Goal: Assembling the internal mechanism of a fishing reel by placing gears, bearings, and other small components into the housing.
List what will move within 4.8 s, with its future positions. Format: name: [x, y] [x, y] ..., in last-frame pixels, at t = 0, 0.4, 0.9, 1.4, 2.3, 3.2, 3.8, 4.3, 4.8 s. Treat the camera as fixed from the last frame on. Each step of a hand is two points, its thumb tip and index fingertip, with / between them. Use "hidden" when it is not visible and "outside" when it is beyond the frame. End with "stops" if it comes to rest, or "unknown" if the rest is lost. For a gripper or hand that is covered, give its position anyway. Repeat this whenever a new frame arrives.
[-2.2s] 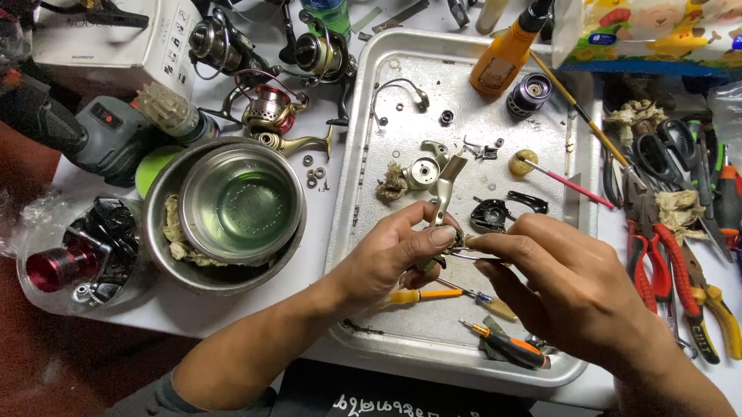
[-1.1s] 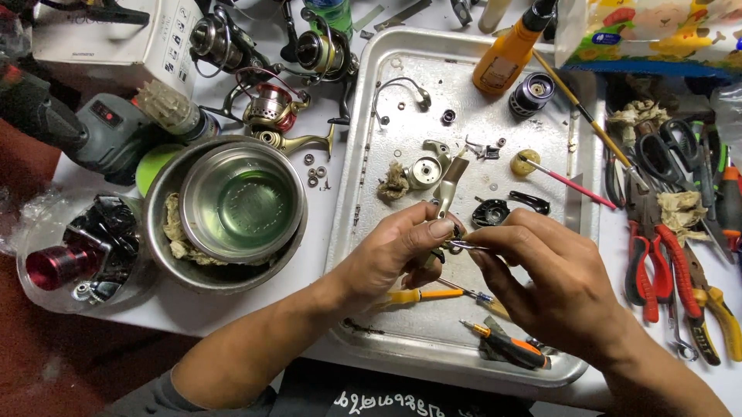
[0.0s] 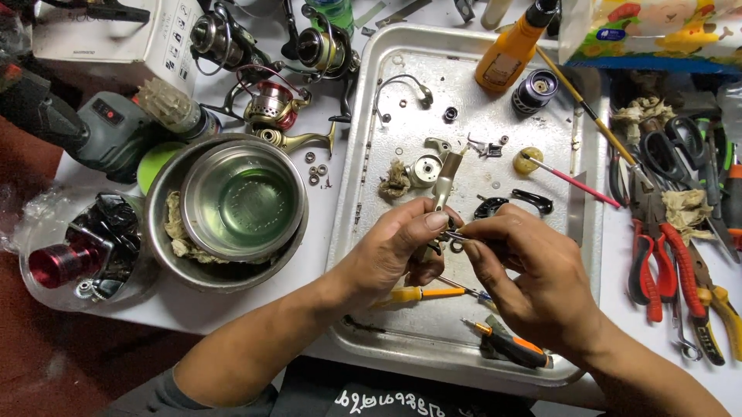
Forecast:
metal tweezers: [473, 240] [474, 241] [478, 243] [489, 238] [502, 233] [493, 244] [494, 251] [486, 242] [478, 238]
left hand: [443, 218]/[453, 227] [442, 219]/[457, 227] [441, 218]/[455, 228] [434, 223]/[456, 223] [442, 240]/[452, 209] [435, 254]/[456, 216] [431, 228]/[448, 213] [439, 227]/[448, 214] [440, 230]/[460, 205]
right hand: [468, 246]/[463, 235] [467, 245]/[463, 234] [467, 249]/[463, 231] [484, 243]/[481, 225] [496, 240]/[492, 218] [493, 253]/[480, 240] [488, 267]/[489, 232] [489, 247]/[487, 229] [484, 252]/[481, 224]

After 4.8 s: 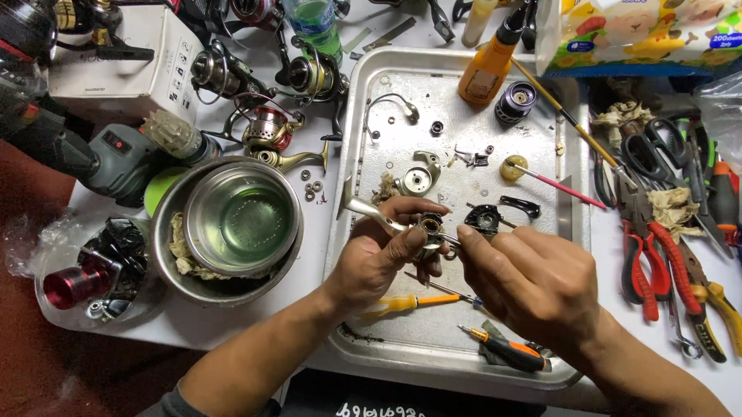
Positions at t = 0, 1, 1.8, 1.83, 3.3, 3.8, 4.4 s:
metal tweezers: [457, 241] [456, 247] [458, 246] [458, 246] [458, 247] [463, 245] [476, 263]
small brass bearing: [430, 225] [431, 231] [432, 231] [433, 231] [432, 233] [432, 232] [435, 239]
left hand: [420, 235]/[441, 211] [421, 250]/[440, 216] [422, 251]/[441, 215] [422, 252]/[442, 215] [426, 251]/[440, 216] [418, 243]/[445, 218] [424, 247]/[449, 229]
right hand: [464, 254]/[458, 228] [464, 251]/[462, 239] [466, 250]/[465, 236] [466, 250]/[465, 236] [469, 254]/[466, 237] [470, 257]/[472, 233] [471, 271]/[472, 244]

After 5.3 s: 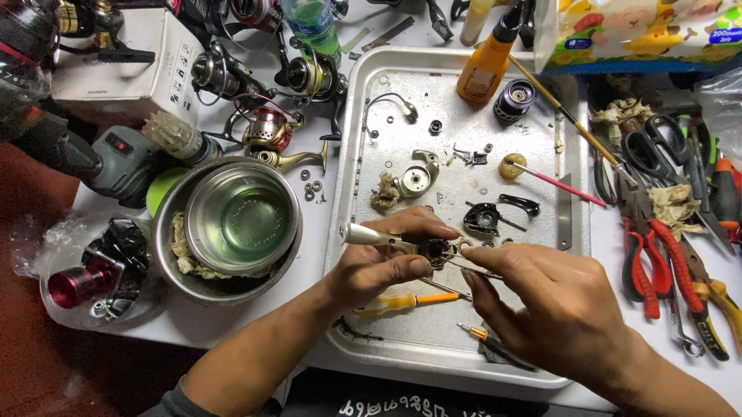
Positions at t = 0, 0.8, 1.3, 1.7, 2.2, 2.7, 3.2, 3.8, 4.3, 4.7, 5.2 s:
left hand: [424, 265]/[450, 235] [421, 252]/[439, 252] [440, 264]/[446, 264] [443, 255]/[440, 261] [449, 263]/[444, 263] [447, 261]/[441, 263] [447, 260]/[439, 264] [445, 255]/[439, 258] [440, 254]/[436, 257] [447, 269]/[449, 262] [442, 260]/[447, 255]
right hand: [472, 278]/[470, 257] [476, 287]/[472, 261] [472, 299]/[470, 278] [471, 295]/[469, 274] [474, 289]/[471, 279] [472, 286]/[471, 279] [473, 285]/[473, 280] [479, 284]/[476, 271] [487, 284]/[485, 268] [481, 287]/[482, 270] [482, 281]/[480, 259]

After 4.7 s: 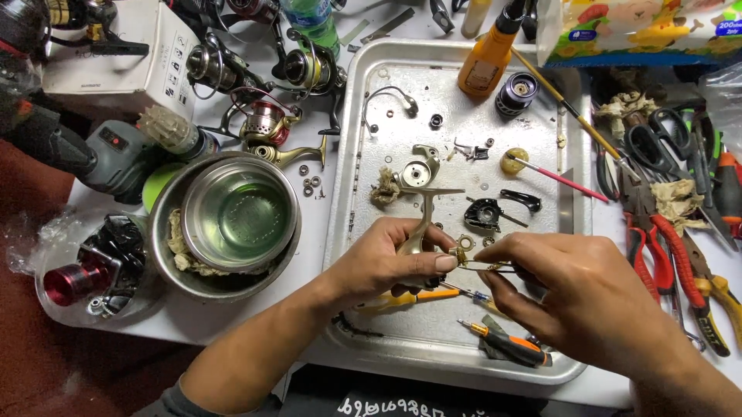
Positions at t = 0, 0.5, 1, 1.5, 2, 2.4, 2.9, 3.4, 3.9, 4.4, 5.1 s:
silver fishing reel body: [417, 250] [412, 247] [403, 241] [399, 240] [398, 240] [408, 253] [412, 257] [416, 259] [417, 261] [356, 220] [365, 234]
metal tweezers: [492, 266] [490, 262] [480, 234] [459, 238] [476, 229] [478, 258] [474, 263] [474, 266] [476, 271] [486, 212] [423, 223]
small brass bearing: [459, 255] [457, 248] [437, 232] [433, 227] [432, 227] [444, 248] [441, 256] [442, 260] [444, 262] [461, 211] hidden
left hand: [448, 266]/[450, 258] [443, 257]/[449, 252] [422, 238]/[440, 230] [422, 234]/[442, 225] [420, 236]/[442, 224] [427, 257]/[447, 246] [430, 263]/[446, 251] [432, 265]/[446, 259] [431, 266]/[447, 257] [345, 199]/[393, 181] [352, 191]/[407, 197]
right hand: [483, 285]/[485, 267] [484, 278]/[483, 256] [476, 248]/[483, 229] [461, 251]/[467, 239] [482, 244]/[485, 229] [460, 273]/[448, 231] [451, 279]/[450, 245] [453, 280]/[449, 249] [462, 277]/[453, 250] [467, 228]/[469, 207] [422, 240]/[423, 229]

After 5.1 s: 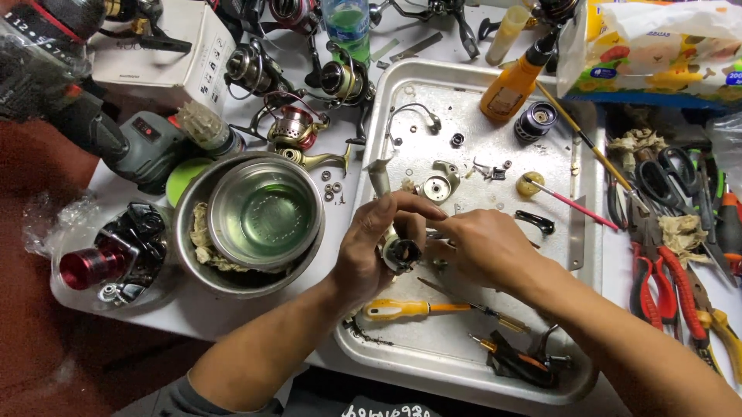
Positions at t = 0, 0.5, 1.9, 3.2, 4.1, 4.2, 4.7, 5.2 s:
silver fishing reel body: [395, 240] [403, 268] [385, 264] [363, 221] [373, 243] [382, 249] [429, 255] [426, 254]
metal tweezers: [441, 235] [465, 268] [472, 268] hidden [449, 264] [471, 252] [497, 252] [493, 250]
crumpled stained tissue: hidden hidden hidden hidden [413, 283] [446, 266] [477, 247] [463, 245]
left hand: [387, 197]/[438, 208] [406, 228]/[462, 228] [399, 215]/[461, 249] [351, 175]/[412, 176] [364, 190]/[421, 193] [391, 206]/[434, 206] [468, 247]/[470, 234] [457, 238]/[459, 239]
right hand: [439, 252]/[440, 241] [457, 277]/[445, 257] [466, 274]/[460, 263] [385, 286]/[396, 279] [440, 272]/[442, 273] [470, 263]/[461, 259] [492, 255]/[469, 238] [463, 259]/[463, 225]

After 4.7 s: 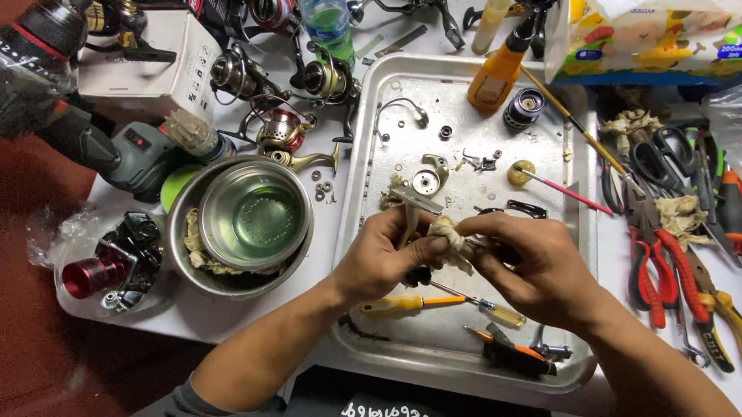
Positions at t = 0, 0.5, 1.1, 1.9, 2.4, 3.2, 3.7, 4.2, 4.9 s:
silver fishing reel body: [413, 249] [410, 249] [352, 233] [346, 246] [389, 245] [394, 241] [395, 243] [399, 255] [425, 296]
metal tweezers: [480, 243] [476, 242] [455, 221] hidden hidden [574, 231] [561, 230] [544, 236] hidden
crumpled stained tissue: [449, 239] [435, 237] [421, 239] [360, 291] stops
left hand: [451, 240]/[454, 226] [440, 231]/[443, 232] [339, 185]/[377, 175] [350, 200]/[384, 187] [390, 200]/[441, 194] [389, 199]/[437, 186] [390, 200]/[437, 187] [368, 195]/[461, 217] [419, 221]/[469, 300]
right hand: [474, 246]/[450, 231] [446, 252]/[444, 218] [435, 234]/[436, 228] [544, 185]/[509, 186] [575, 214]/[582, 192] [583, 209]/[586, 201] [564, 213]/[570, 204] [573, 200]/[576, 209] [443, 236]/[448, 233]

